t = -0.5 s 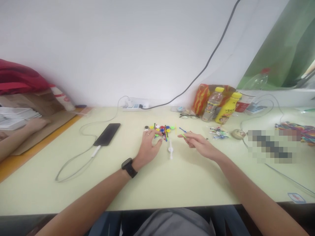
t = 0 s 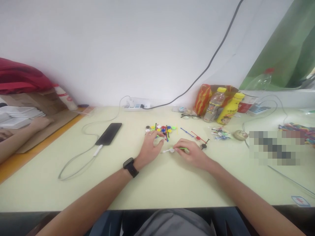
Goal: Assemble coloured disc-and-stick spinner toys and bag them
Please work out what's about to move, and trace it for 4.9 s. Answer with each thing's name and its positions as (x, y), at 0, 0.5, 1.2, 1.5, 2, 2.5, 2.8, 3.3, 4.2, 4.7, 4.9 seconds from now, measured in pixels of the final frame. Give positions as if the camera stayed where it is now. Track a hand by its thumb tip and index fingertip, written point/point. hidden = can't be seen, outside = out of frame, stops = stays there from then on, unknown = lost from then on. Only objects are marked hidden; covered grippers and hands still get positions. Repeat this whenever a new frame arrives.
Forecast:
white disc-and-stick spinner: (172, 150) (174, 153) (191, 143) hidden hidden hidden hidden hidden hidden hidden hidden
light green stick: (184, 149) (183, 151) (186, 143) (188, 140) (190, 136) (175, 145) (172, 140) (162, 138) stops
left hand: (162, 140)/(165, 138) (163, 141)/(165, 139) (164, 142)/(166, 141) (164, 142)/(167, 141) (165, 142)/(167, 141) (171, 148)/(170, 151) (168, 144)/(168, 146) (166, 139)/(166, 137) (168, 146)/(169, 144) stops
right hand: (176, 149)/(173, 151) (176, 155)/(176, 155) (194, 144)/(193, 144) (189, 140)/(184, 141) (190, 137)/(187, 134) (181, 145)/(178, 146) (184, 143)/(182, 142) (185, 142)/(181, 135) (183, 145)/(180, 138) (183, 143)/(181, 142) (184, 142)/(184, 146)

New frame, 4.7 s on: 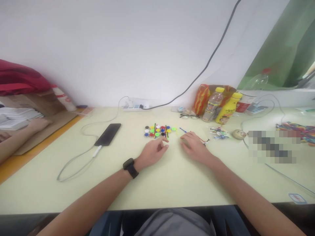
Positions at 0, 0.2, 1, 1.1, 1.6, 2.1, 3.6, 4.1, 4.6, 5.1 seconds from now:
light green stick: (159, 138) (159, 138) (159, 138) (158, 138) (159, 137) (159, 138) (179, 145) (171, 152) (171, 156) (169, 154)
light green disc: (174, 129) (174, 129) (174, 129) (174, 129) (174, 129) (174, 129) (174, 129) (171, 159) (170, 156) (171, 153)
left hand: (167, 146)/(168, 144) (167, 146)/(168, 144) (167, 146)/(168, 145) (167, 147)/(168, 145) (167, 147)/(168, 145) (167, 147)/(168, 146) (164, 153)/(170, 141) (170, 161)/(175, 145) (171, 159)/(173, 156) (172, 156)/(171, 153)
right hand: (182, 143)/(180, 141) (183, 142)/(183, 145) (183, 142)/(182, 139) (184, 142)/(182, 139) (184, 142)/(183, 139) (185, 142)/(182, 138) (190, 146)/(193, 150) (185, 151)/(184, 157) (181, 155)/(180, 160) (180, 152)/(178, 156)

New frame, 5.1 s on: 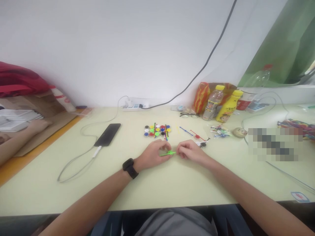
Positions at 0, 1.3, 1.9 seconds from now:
left hand: (172, 156)/(171, 153) (172, 155)/(169, 155) (167, 152)/(170, 143)
right hand: (180, 151)/(178, 155) (178, 151)/(178, 153) (178, 143)/(182, 149)

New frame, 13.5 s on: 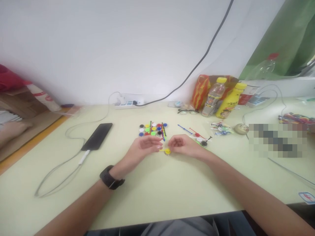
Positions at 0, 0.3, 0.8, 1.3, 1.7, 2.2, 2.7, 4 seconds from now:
left hand: (161, 147)/(162, 141) (164, 154)/(171, 150) (165, 160)/(171, 155) (163, 152)/(165, 139) (158, 143)/(158, 139) (157, 143)/(154, 137) (156, 144)/(152, 139) (157, 145)/(152, 141)
right hand: (170, 151)/(169, 147) (170, 151)/(168, 148) (168, 151)/(168, 148) (174, 142)/(173, 137) (177, 131)/(188, 144) (173, 136)/(184, 147) (172, 138)/(184, 148) (171, 142)/(182, 151)

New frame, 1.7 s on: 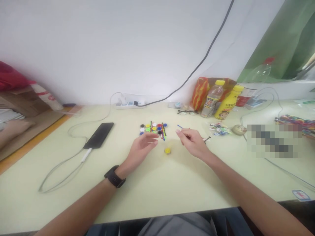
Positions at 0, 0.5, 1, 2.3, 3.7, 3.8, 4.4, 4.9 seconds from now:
left hand: (158, 142)/(158, 138) (157, 142)/(154, 137) (156, 143)/(152, 138) (157, 144)/(152, 140) (159, 144)/(154, 140) (154, 142)/(152, 140) (154, 136)/(152, 134) (156, 143)/(152, 136)
right hand: (177, 130)/(187, 143) (173, 135)/(184, 147) (172, 137)/(183, 148) (171, 141)/(181, 150) (183, 133)/(182, 135) (188, 129)/(187, 130) (187, 133)/(186, 131) (188, 131)/(188, 134)

